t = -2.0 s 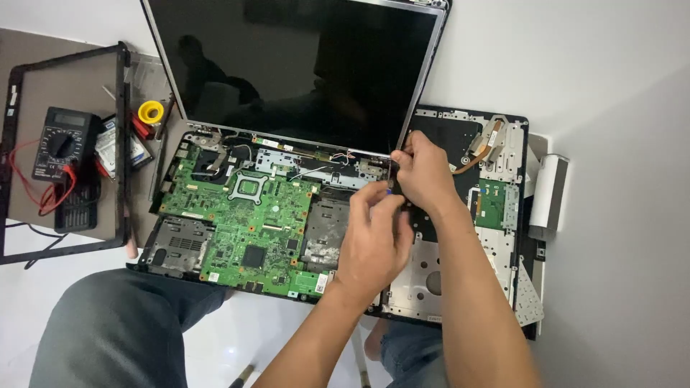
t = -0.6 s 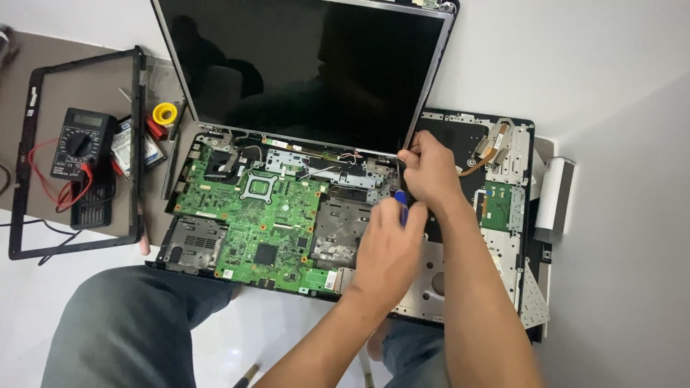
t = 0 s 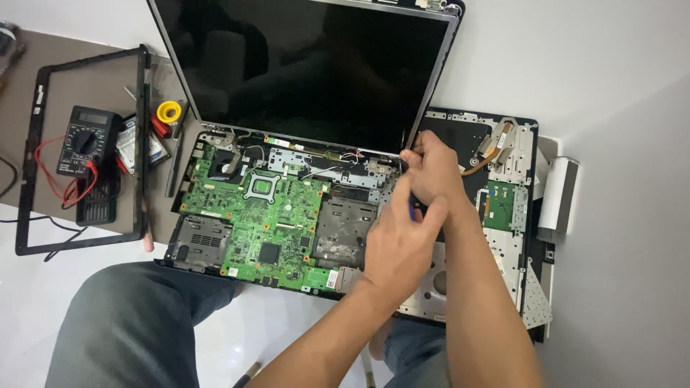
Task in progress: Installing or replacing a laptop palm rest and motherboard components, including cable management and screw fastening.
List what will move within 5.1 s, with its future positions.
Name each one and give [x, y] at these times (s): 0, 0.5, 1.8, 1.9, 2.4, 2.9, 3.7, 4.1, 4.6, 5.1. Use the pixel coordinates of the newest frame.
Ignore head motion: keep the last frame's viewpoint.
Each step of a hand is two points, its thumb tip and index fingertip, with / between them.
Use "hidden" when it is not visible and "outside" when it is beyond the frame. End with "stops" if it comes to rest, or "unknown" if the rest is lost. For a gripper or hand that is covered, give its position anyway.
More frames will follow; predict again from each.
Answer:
blue-handled screwdriver: [411, 205] [394, 198] [384, 212] [381, 212] [382, 211] [385, 208] [383, 204] [380, 212] [377, 210] [382, 199]
left hand: [414, 204]/[436, 199] [416, 213]/[410, 202] [391, 218]/[377, 219] [387, 217]/[374, 216] [390, 217]/[376, 217] [377, 206]/[398, 212] [383, 204]/[377, 209] [385, 218]/[371, 204] [384, 210]/[375, 205] [383, 205]/[378, 204]
right hand: [401, 156]/[412, 156] [404, 154]/[412, 155] [402, 157]/[408, 158] [402, 157]/[408, 158] [404, 162]/[411, 158] [403, 163]/[409, 158] [400, 162]/[407, 159] [402, 164]/[408, 159] [399, 165]/[407, 161] [382, 188]/[391, 200]

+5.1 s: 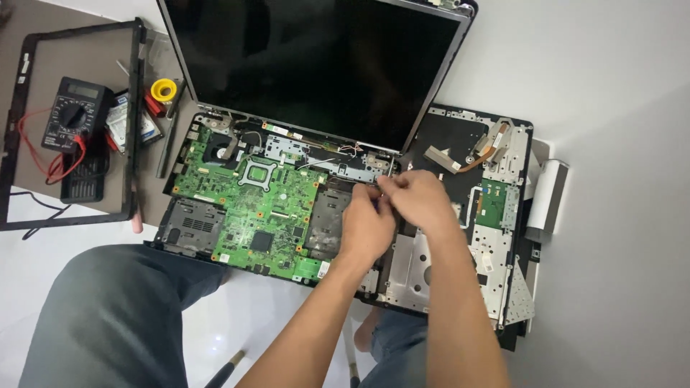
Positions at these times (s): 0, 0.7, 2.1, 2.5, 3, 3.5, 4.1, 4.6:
blue-handled screwdriver: [383, 193] [388, 200] [350, 207] [28, 108] [85, 74] [106, 74] [115, 71] [66, 111]
left hand: [384, 199]/[378, 198] [382, 213]/[393, 236] [350, 224]/[332, 231] [3, 99]/[5, 110] [82, 67]/[77, 79] [103, 70]/[97, 76] [70, 50]/[83, 68] [42, 78]/[36, 82]
right hand: [384, 182]/[391, 194] [393, 175]/[392, 190] [393, 159]/[387, 183] [375, 192]/[378, 192] [370, 210]/[377, 210] [352, 189]/[360, 185] [327, 202]/[315, 201] [324, 206]/[312, 206]

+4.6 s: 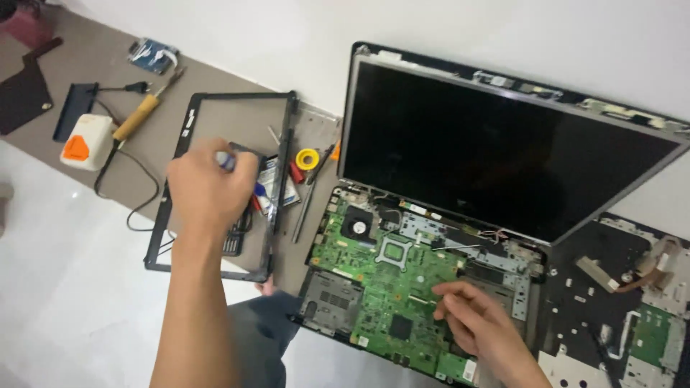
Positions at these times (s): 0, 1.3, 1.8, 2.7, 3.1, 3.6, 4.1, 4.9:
blue-handled screwdriver: [250, 183] [346, 233] [417, 262] [427, 237] [436, 241] [415, 271] [300, 224] [301, 223]
left hand: [244, 156]/[233, 155] [342, 211]/[342, 215] [417, 234]/[407, 246] [416, 207]/[409, 230] [431, 226]/[421, 236] [401, 278]/[387, 291] [284, 234]/[294, 251] [297, 230]/[293, 239]
right hand: [451, 296]/[433, 290] [444, 314]/[426, 289] [447, 337]/[430, 313] [476, 287]/[475, 280] [492, 278]/[489, 273] [493, 287]/[490, 275] [414, 306]/[410, 283] [433, 283]/[425, 274]

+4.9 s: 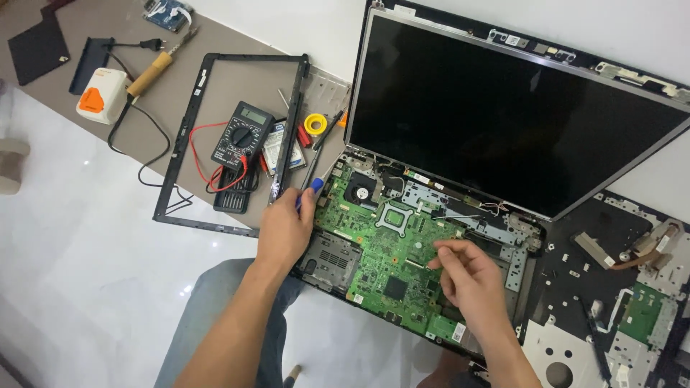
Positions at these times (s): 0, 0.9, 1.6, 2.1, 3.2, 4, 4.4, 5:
blue-handled screwdriver: [314, 188] [316, 189] [316, 189] [317, 190] [318, 190] [328, 204] [399, 251] [403, 258]
left hand: [310, 195]/[305, 204] [311, 196]/[305, 210] [310, 196]/[306, 206] [311, 197]/[306, 210] [312, 196]/[306, 210] [320, 213]/[315, 215] [385, 259]/[379, 256] [390, 265]/[383, 264]
right hand: [443, 253]/[435, 244] [445, 250]/[437, 243] [449, 250]/[439, 242] [451, 248]/[441, 240] [454, 248]/[444, 240] [453, 249]/[445, 240] [469, 245]/[461, 225] [481, 241]/[470, 236]

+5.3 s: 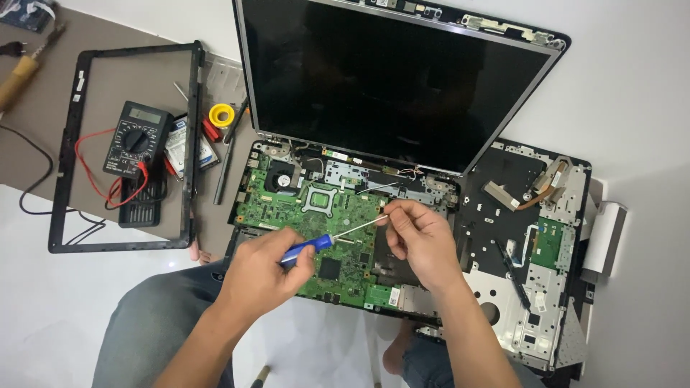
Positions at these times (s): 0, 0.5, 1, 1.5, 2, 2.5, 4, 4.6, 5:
blue-handled screwdriver: [319, 244] [322, 244] [342, 253] [340, 248] [224, 194] [233, 192] [232, 193] [223, 186] [222, 182]
left hand: [307, 252]/[300, 252] [309, 251]/[302, 254] [325, 252]/[333, 282] [323, 250]/[334, 277] [208, 202]/[229, 221] [220, 203]/[231, 217] [238, 202]/[221, 202] [231, 193]/[214, 190] [206, 190]/[182, 172]
right hand: [396, 211]/[386, 210] [393, 212]/[384, 215] [401, 207]/[392, 207] [387, 216]/[373, 208] [346, 239]/[346, 233] [346, 248]/[342, 238] [343, 255]/[339, 243] stops

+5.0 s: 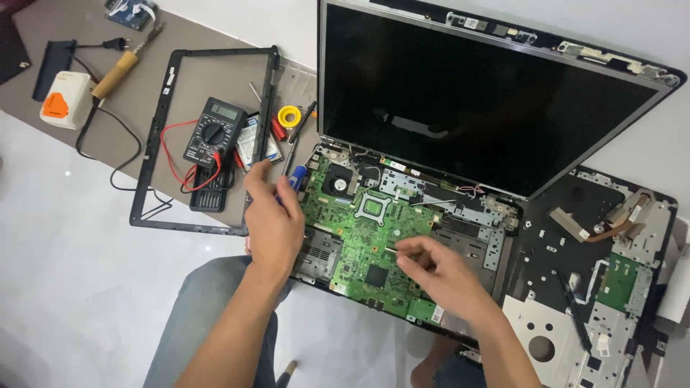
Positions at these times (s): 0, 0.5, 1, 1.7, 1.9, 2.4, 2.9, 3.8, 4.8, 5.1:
left hand: [281, 183]/[263, 164] [306, 195]/[296, 183] [308, 189]/[276, 168] [301, 193]/[278, 173] [298, 206]/[301, 180] [296, 190]/[278, 169] [299, 196]/[286, 185] [296, 196]/[283, 187] [318, 189]/[301, 178] [297, 186]/[291, 178]

